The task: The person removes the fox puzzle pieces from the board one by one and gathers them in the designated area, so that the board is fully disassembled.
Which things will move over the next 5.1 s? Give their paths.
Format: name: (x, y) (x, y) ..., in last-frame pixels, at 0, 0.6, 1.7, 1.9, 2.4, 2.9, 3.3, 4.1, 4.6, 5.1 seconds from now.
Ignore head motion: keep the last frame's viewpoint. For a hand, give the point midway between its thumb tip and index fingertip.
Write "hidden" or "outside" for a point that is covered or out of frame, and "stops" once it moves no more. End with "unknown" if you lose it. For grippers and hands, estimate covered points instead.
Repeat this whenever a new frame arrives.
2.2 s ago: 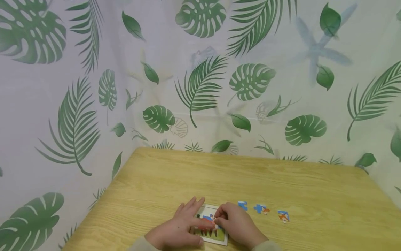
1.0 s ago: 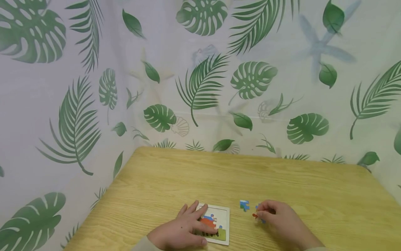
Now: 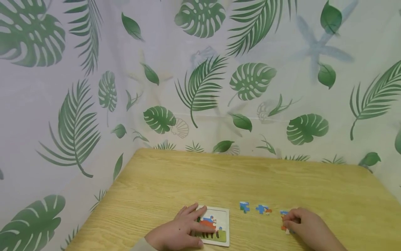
orange, white and blue puzzle piece: (288, 229) (290, 238) (289, 233) stops
left hand: (216, 227) (214, 224) (212, 221) (211, 220) (209, 220) stops
right hand: (283, 214) (283, 222) (281, 214) (280, 211) (255, 212) (229, 208) (215, 209) stops

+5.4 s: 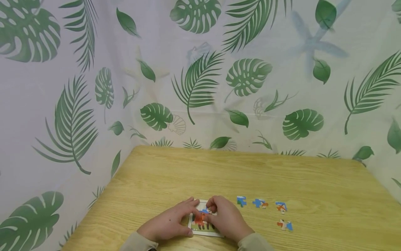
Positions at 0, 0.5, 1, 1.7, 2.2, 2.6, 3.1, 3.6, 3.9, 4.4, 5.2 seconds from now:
red and blue puzzle piece: (206, 214) (207, 215) (215, 212) (242, 215) (261, 218) (264, 223) stops
right hand: (211, 205) (213, 200) (221, 196) (246, 199) (263, 203) (265, 208) (264, 207) (264, 207) (264, 207) (265, 207) (263, 203)

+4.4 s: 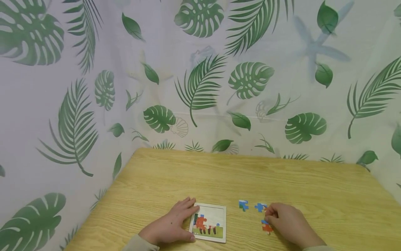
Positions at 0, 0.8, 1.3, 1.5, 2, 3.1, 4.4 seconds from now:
right hand: (267, 211) (266, 207) (262, 206) (261, 207) (252, 206) (231, 202) (208, 210)

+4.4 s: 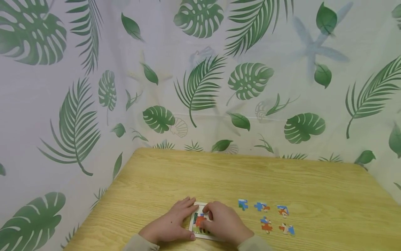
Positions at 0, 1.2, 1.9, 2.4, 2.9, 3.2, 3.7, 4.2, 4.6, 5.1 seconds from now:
dark green and red puzzle piece: (199, 220) (199, 219) (199, 219) (199, 215) (204, 214) (209, 213) (230, 209) (242, 211) (244, 218) (245, 221)
right hand: (208, 210) (207, 212) (208, 209) (209, 207) (213, 204) (218, 203) (237, 199) (247, 201) (249, 208) (249, 209)

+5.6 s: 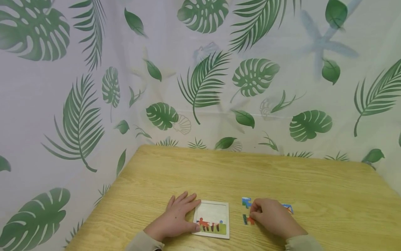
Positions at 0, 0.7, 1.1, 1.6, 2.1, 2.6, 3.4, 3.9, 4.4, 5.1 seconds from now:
light green corner puzzle piece: (222, 228) (222, 228) (222, 228) (222, 228) (222, 228) (221, 227) (222, 227) (223, 228) (237, 223) (285, 232)
right hand: (253, 207) (243, 205) (238, 205) (228, 212) (223, 216) (222, 219) (223, 219) (225, 217) (241, 210) (284, 215)

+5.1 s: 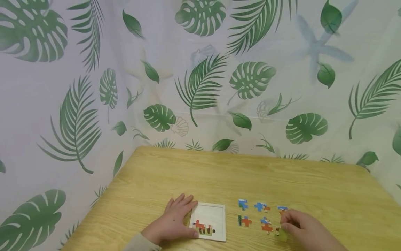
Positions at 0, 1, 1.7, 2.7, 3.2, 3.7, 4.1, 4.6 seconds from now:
light green corner puzzle piece: (281, 234) (293, 244) (294, 246) stops
right hand: (280, 216) (289, 230) (288, 232) (280, 220) (257, 220) (233, 216) (218, 220) (214, 222)

